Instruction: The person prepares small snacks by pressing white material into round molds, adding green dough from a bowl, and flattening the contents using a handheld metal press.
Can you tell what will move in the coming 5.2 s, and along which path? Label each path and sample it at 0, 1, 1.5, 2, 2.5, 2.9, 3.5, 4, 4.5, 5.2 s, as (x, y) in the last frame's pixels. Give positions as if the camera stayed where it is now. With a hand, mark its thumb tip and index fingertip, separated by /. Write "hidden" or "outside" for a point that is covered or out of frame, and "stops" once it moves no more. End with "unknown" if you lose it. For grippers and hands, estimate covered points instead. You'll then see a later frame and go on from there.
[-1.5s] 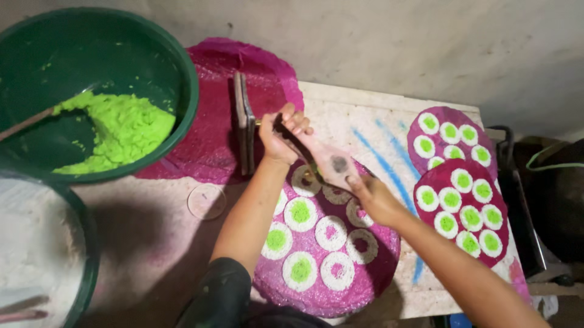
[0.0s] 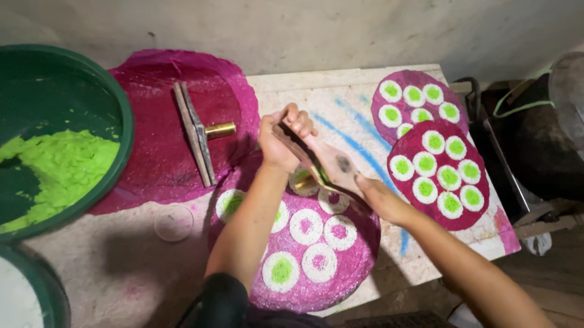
wooden press with brass nozzle for green dough: (330, 167) (359, 203) (360, 214) (351, 240) (348, 251) (340, 223) (329, 205) (340, 197) (384, 213) (163, 303)
left hand: (277, 116)/(287, 125) (314, 151)/(321, 159) (313, 163)/(318, 173) (301, 187)/(304, 197) (294, 200)/(298, 213) (278, 167)/(296, 187) (267, 155)/(284, 175) (304, 212)/(302, 198) (286, 247)/(299, 229) outside/(161, 310)
right hand: (360, 178)/(350, 200) (384, 218)/(385, 247) (383, 230)/(384, 236) (378, 258)/(375, 279) (364, 274)/(366, 270) (367, 241)/(369, 262) (352, 224)/(358, 218) (364, 224)/(363, 236) (398, 258)/(371, 261) outside/(199, 314)

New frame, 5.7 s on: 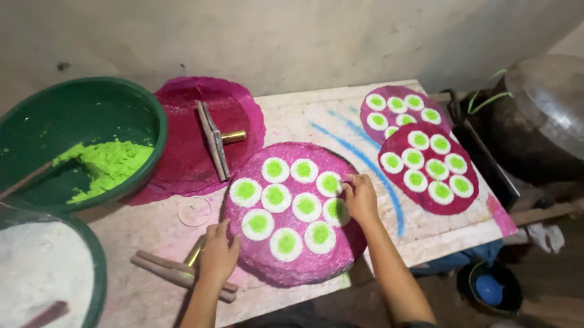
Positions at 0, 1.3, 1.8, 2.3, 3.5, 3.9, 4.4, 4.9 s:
wooden press with brass nozzle for green dough: (186, 272) (186, 272) (186, 272) (186, 272) (156, 274) (141, 272) outside outside
flour-dusted wooden press with brass nozzle: (216, 139) (216, 139) (216, 139) (216, 139) (216, 139) (216, 139) (212, 128) (148, 227)
thin round ring mold: (194, 210) hidden hidden hidden (180, 212) (251, 210) (248, 204) (248, 204)
round pink mesh mat with snacks: (294, 210) (349, 188) (499, 197) (474, 185) (339, 198) (339, 198) (339, 198) hidden
left hand: (239, 235)/(228, 219) (280, 193)/(281, 174) (409, 177)/(417, 166) (375, 183)/(375, 166) (195, 286)/(202, 264) (198, 275)/(198, 255) (221, 283)/(217, 264) (149, 265)/(122, 235)
right hand: (345, 185)/(347, 176) (385, 162)/(385, 161) (537, 206)/(537, 205) (505, 209)/(512, 203) (194, 219)/(186, 214) (250, 214)/(245, 202) (213, 148)/(224, 118) (212, 226)/(193, 216)

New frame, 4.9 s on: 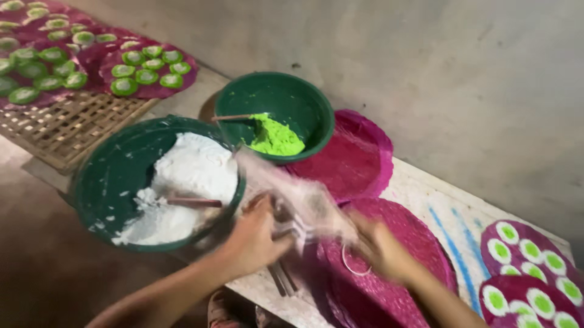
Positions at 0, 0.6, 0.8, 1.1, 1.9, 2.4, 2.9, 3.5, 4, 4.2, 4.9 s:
flour-dusted wooden press with brass nozzle: (306, 208) (204, 246) (170, 229) (159, 175) (118, 165) (118, 164) (118, 164) (115, 166) (116, 167) (114, 166) (113, 171)
wooden spatula for white dough: (190, 201) (190, 201) (190, 201) (193, 195) (200, 181) (203, 208) (225, 167) stops
left hand: (290, 233)/(288, 199) (192, 252)/(206, 250) (171, 223)/(182, 222) (127, 186)/(167, 181) (132, 168)/(117, 155) (135, 165)/(120, 154) (136, 168)/(121, 154) (134, 167)/(119, 156) (134, 168)/(120, 156) (135, 168)/(120, 155) (131, 173)/(118, 159)
right hand: (348, 243)/(341, 226) (231, 249)/(224, 235) (225, 235)/(217, 223) (229, 151)/(218, 143) (185, 187)/(202, 195) (244, 216)/(218, 215) (178, 212)/(165, 204) (180, 213)/(157, 201) (141, 215)/(131, 195) (164, 208)/(150, 192) (170, 240)/(150, 216)

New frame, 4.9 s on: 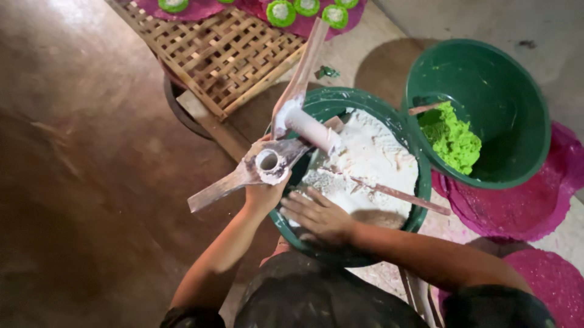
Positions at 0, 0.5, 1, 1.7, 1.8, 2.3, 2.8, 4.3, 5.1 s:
flour-dusted wooden press with brass nozzle: (272, 158) (269, 148) (270, 149) (274, 149) (274, 149) (272, 149) (288, 148) (332, 106) (328, 144)
wooden spatula for white dough: (399, 194) (399, 194) (399, 194) (399, 194) (388, 182) (359, 210) (374, 231) (373, 170) (423, 169)
left hand: (288, 164)/(279, 145) (285, 157)/(274, 135) (287, 158)/(276, 140) (290, 160)/(278, 137) (289, 160)/(277, 138) (288, 158)/(276, 135) (301, 159)/(292, 136) (340, 120)/(341, 82) (333, 152)/(340, 127)
right hand: (302, 238)/(287, 207) (291, 208)/(282, 200) (275, 157)/(273, 150) (355, 202)/(338, 193) (381, 186)/(383, 174) (345, 209)/(336, 198) (401, 249)/(386, 242) (379, 188)/(377, 176) (408, 182)/(400, 171)

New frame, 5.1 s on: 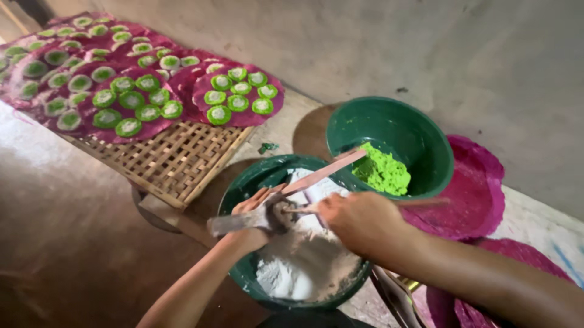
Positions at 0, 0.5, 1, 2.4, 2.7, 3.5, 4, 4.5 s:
flour-dusted wooden press with brass nozzle: (277, 210) (267, 195) (266, 186) outside outside outside outside outside
thin round ring mold: (503, 311) (503, 311) (503, 311) (503, 311) (503, 311) (503, 311) (503, 311) (510, 324)
wooden spatula for white dough: (351, 208) (308, 200) (305, 218) (298, 268) stops
left hand: (283, 215)/(283, 193) (276, 199)/(267, 176) (272, 196)/(262, 167) outside (562, 320)/outside (475, 257)/(488, 264) (485, 257)/(501, 264) (479, 258)/(498, 269)
right hand: (343, 222)/(335, 215) (336, 224)/(316, 204) (322, 235)/(313, 224) outside outside outside outside outside

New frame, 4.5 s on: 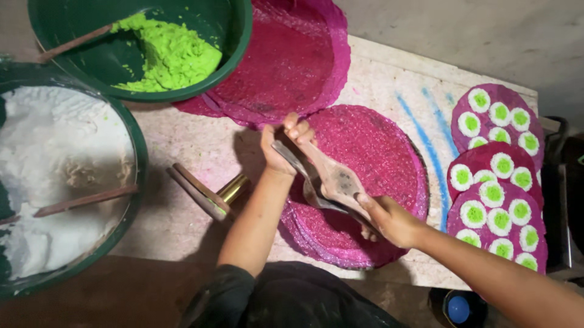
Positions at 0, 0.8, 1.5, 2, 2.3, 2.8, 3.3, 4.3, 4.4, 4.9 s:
flour-dusted wooden press with brass nozzle: (335, 185) (433, 225) (438, 246) (433, 245) (434, 246) (430, 242) (428, 234) (350, 157) (346, 150) (330, 140)
thin round ring mold: (315, 188) (320, 192) (321, 195) (323, 195) (321, 193) (319, 193) (323, 176) (313, 151) stops
left hand: (267, 124)/(286, 130) (310, 205)/(320, 194) (318, 215)/(333, 202) (329, 199)/(334, 184) (340, 190)/(336, 186) (319, 181)/(320, 177) (323, 199)/(324, 142) (285, 87)/(307, 92) (274, 80)/(304, 81) (265, 81)/(278, 93)
right hand: (363, 196)/(361, 221) (461, 265)/(411, 230) (454, 288)/(412, 256) (443, 288)/(410, 251) (443, 291)/(408, 257) (440, 284)/(405, 255) (441, 275)/(403, 246) (380, 172)/(365, 195) (382, 162)/(367, 187) (355, 146)/(357, 175)

